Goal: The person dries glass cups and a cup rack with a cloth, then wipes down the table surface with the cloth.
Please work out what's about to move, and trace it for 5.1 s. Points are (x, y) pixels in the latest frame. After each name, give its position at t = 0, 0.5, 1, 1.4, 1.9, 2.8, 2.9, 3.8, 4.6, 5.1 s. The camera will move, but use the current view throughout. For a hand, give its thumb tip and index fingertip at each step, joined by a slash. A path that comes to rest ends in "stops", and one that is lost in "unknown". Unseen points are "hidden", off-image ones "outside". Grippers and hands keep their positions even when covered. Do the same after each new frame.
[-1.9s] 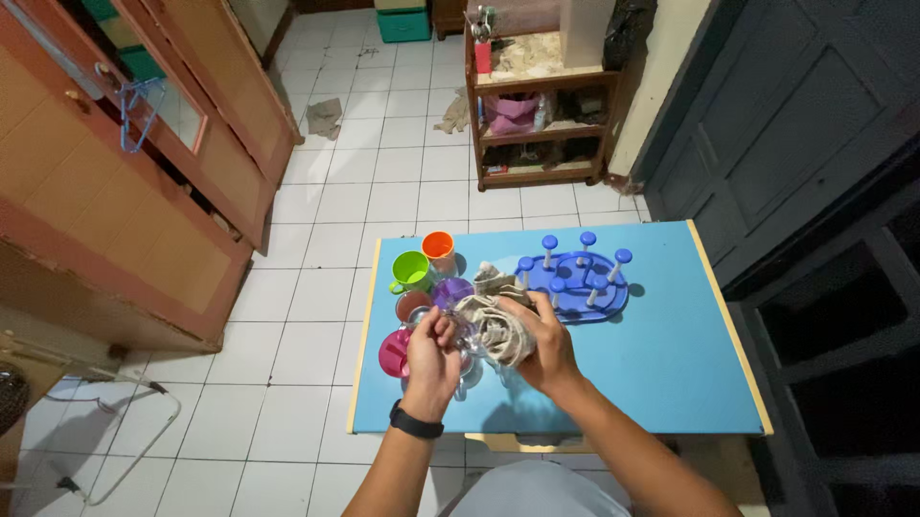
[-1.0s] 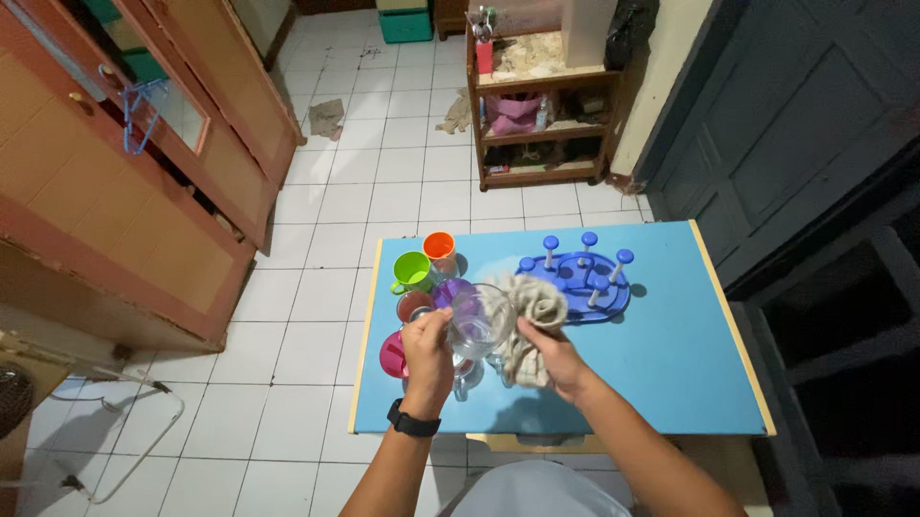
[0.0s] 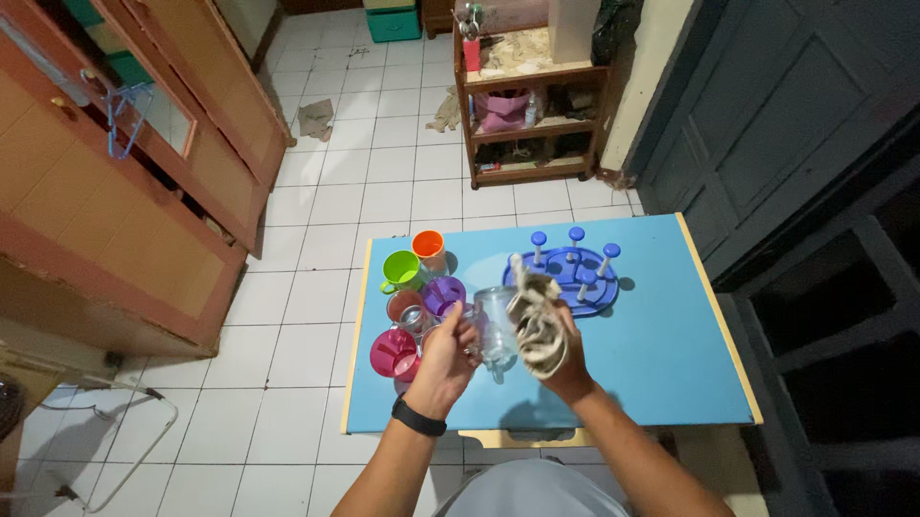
clear glass mug: (493, 323) (466, 324) (458, 309) (457, 306) (461, 314) (465, 318) (460, 313) (492, 336) (492, 278) (501, 268)
beige striped cloth: (538, 326) (496, 331) (479, 361) (480, 356) (488, 336) (504, 337) (503, 344) (516, 343) (547, 312) (563, 293)
left hand: (457, 304)/(460, 327) (440, 306)/(441, 317) (424, 309)/(439, 313) (423, 305)/(430, 320) (431, 315)/(441, 319) (437, 306)/(432, 323) (428, 307)/(426, 320) (484, 359)/(456, 367) (485, 278)/(469, 302) (522, 345)/(515, 323)
right hand: (515, 340)/(528, 309) (492, 356)/(496, 312) (481, 382)/(473, 343) (482, 378)/(475, 339) (486, 355)/(488, 316) (484, 349)/(500, 311) (489, 364)/(500, 323) (527, 315)/(485, 338) (535, 319)/(522, 304) (555, 291)/(533, 286)

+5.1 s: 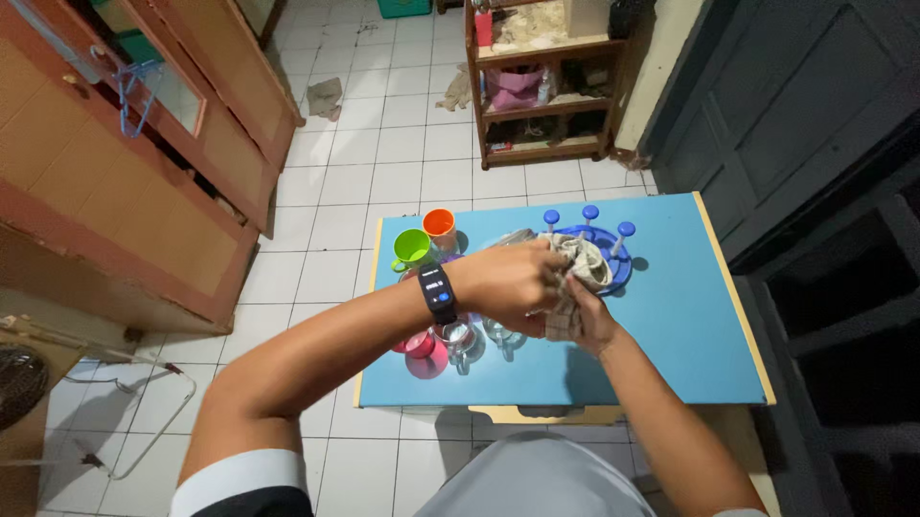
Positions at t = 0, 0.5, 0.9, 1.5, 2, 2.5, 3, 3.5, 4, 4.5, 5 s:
clear glass mug: (517, 247) (516, 240) (538, 279) (518, 277) (495, 267) (496, 270) (491, 278) (498, 298) (508, 313) (514, 291) (490, 302)
beige striped cloth: (576, 277) (594, 268) (575, 285) (544, 254) (516, 290) (516, 302) (537, 279) (545, 297) (535, 318) (560, 294) (532, 312)
left hand: (536, 325)/(530, 303) (534, 306)/(521, 300) (530, 289)/(498, 294) (501, 278)/(492, 285) (459, 246)/(476, 268) (461, 261)/(476, 274) (454, 270)/(460, 286) (485, 300)/(453, 315) (507, 331)/(473, 331) (481, 290)/(489, 302) (463, 290)/(476, 293)
right hand: (570, 274)/(546, 270) (582, 281)/(582, 260) (576, 292)/(559, 288) (534, 276)/(540, 258) (515, 296)/(514, 271) (516, 316)/(514, 279) (524, 299)/(527, 273) (538, 287)/(517, 289) (518, 333)/(511, 323) (540, 313)/(552, 293) (523, 334)/(522, 287)

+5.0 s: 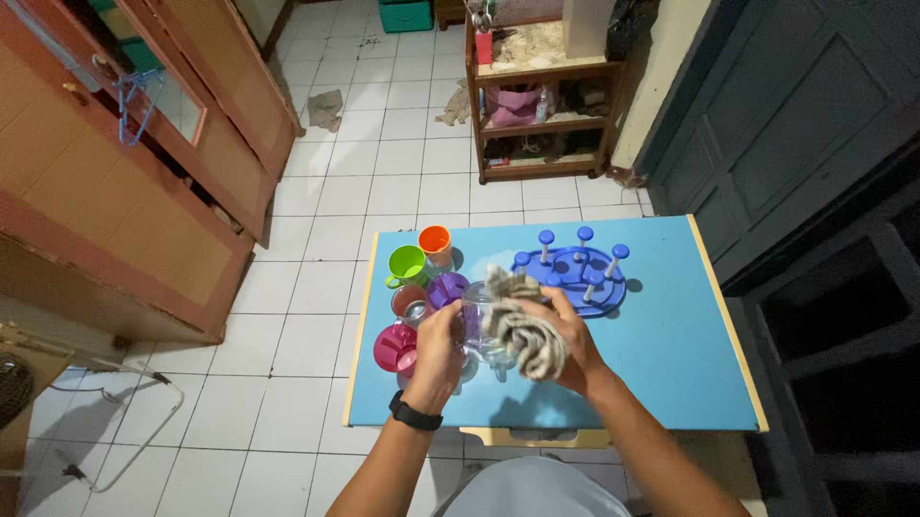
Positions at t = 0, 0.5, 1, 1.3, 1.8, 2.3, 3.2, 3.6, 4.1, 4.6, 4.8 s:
clear glass mug: (482, 316) (473, 322) (470, 325) (468, 325) (468, 329) (462, 308) (482, 324) (484, 332) (477, 328) (462, 339) (466, 343)
beige striped cloth: (523, 327) (498, 320) (491, 332) (497, 323) (492, 329) (493, 359) (532, 324) (538, 316) (535, 311) (488, 339) (494, 327)
left hand: (455, 305)/(468, 308) (454, 304)/(466, 317) (451, 305)/(460, 310) (451, 311)/(457, 323) (449, 312)/(458, 320) (432, 306)/(438, 317) (454, 310)/(442, 335) (454, 312)/(440, 337) (448, 312)/(449, 336) stops
right hand: (514, 350)/(513, 303) (497, 341)/(500, 297) (488, 359)/(492, 311) (496, 341)/(498, 296) (488, 351)/(495, 304) (489, 373)/(491, 327) (523, 333)/(510, 325) (528, 329)/(522, 314) (518, 340)/(520, 314) (484, 372)/(489, 321) (500, 351)/(497, 305)

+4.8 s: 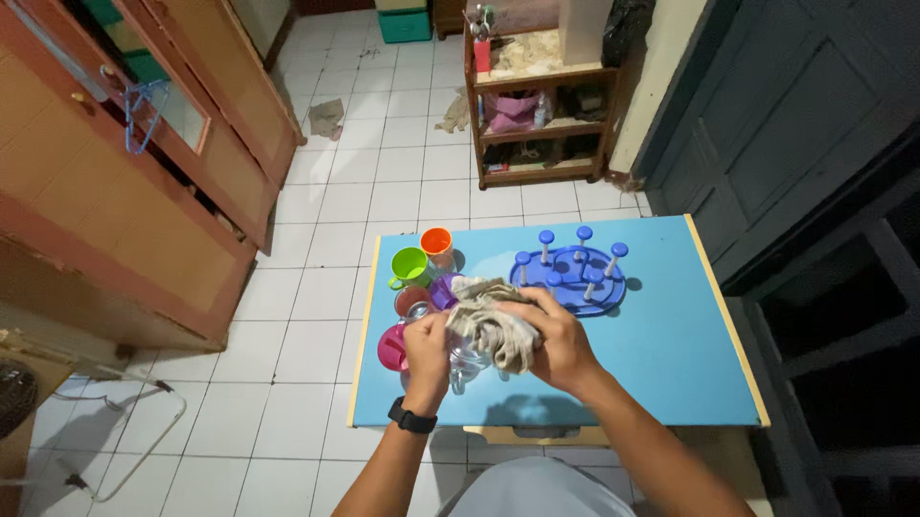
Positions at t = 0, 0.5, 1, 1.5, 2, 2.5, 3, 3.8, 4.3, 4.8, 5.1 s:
clear glass mug: (467, 342) (467, 343) (500, 345) (506, 328) (493, 328) (478, 322) (473, 317) (472, 314) (477, 316) (502, 341) (507, 315)
beige striped cloth: (494, 325) (496, 336) (526, 340) (560, 314) (528, 321) (505, 316) (499, 347) (524, 313) (520, 339) (523, 345) (556, 306)
left hand: (446, 313)/(454, 333) (454, 314)/(441, 336) (483, 339)/(463, 354) (473, 304)/(479, 310) (458, 303)/(456, 321) (439, 300)/(439, 318) (426, 301)/(428, 319) (434, 307)/(437, 319) (443, 323)/(435, 332) (484, 345)/(457, 351) (467, 310)/(467, 313)
right hand: (501, 348)/(497, 303) (505, 368)/(499, 321) (530, 330)/(507, 338) (542, 338)/(536, 318) (520, 345)/(531, 304) (499, 342)/(508, 298) (488, 368)/(495, 326) (511, 329)/(513, 310) (520, 326)/(496, 330) (512, 359)/(497, 361) (531, 330)/(528, 317)

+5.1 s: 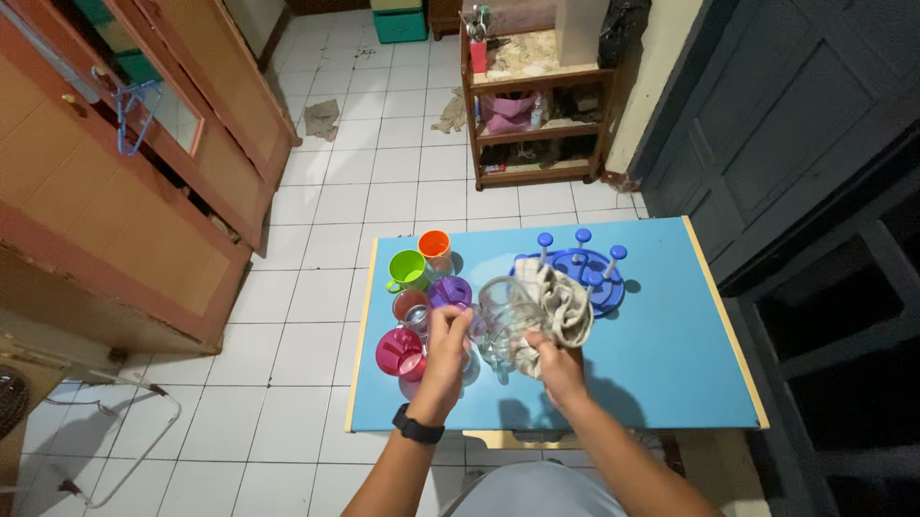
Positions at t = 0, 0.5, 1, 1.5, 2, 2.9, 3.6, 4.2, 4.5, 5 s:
clear glass mug: (506, 317) (485, 324) (465, 314) (471, 331) (493, 324) (521, 283) (498, 283) (466, 302) (467, 315) (488, 337)
beige striped cloth: (555, 309) (537, 344) (502, 328) (495, 326) (528, 345) (567, 301) (540, 314) (487, 347) (488, 323) (522, 344)
left hand: (466, 312)/(466, 315) (444, 314)/(455, 319) (437, 309)/(440, 323) (449, 313)/(460, 315) (479, 317)/(451, 327) (517, 322)/(497, 313) (469, 259)/(476, 274) (437, 300)/(441, 308) (441, 305)/(445, 311) (454, 330)/(442, 346)
right hand: (530, 333)/(527, 320) (518, 367)/(523, 331) (498, 360)/(498, 307) (499, 347)/(502, 305) (527, 331)/(495, 338) (551, 307)/(540, 297) (525, 321)/(530, 292) (490, 362)/(488, 320) (496, 356)/(496, 305) (528, 324)/(489, 346)

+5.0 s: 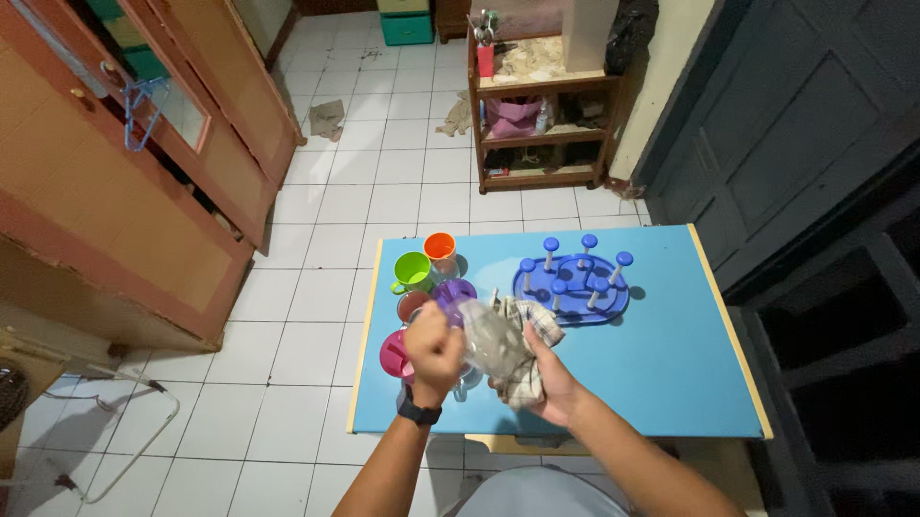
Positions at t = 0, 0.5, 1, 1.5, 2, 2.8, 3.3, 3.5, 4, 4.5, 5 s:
clear glass mug: (490, 337) (497, 336) (478, 334) (466, 327) (466, 319) (508, 349) (499, 331) (487, 332) (469, 331) (471, 329) (468, 311)
beige striped cloth: (523, 345) (551, 315) (515, 332) (506, 327) (521, 333) (525, 344) (541, 331) (523, 353) (501, 337) (497, 324) (493, 356)
left hand: (456, 329)/(444, 346) (455, 308)/(463, 319) (442, 309)/(445, 315) (434, 302)/(431, 318) (432, 304)/(437, 309) (498, 354)/(466, 353) (468, 308)/(472, 321) (459, 310)/(470, 315) (444, 310)/(451, 320) (446, 308)/(453, 318) (436, 309)/(438, 323)
right hand: (529, 325)/(490, 346) (527, 342)/(523, 331) (503, 350)/(503, 320) (487, 358)/(500, 310) (506, 337)/(505, 324) (514, 367)/(506, 345) (525, 346)/(533, 319) (518, 367)/(524, 323) (499, 373)/(500, 322) (497, 349)/(499, 312) (490, 373)/(498, 330)

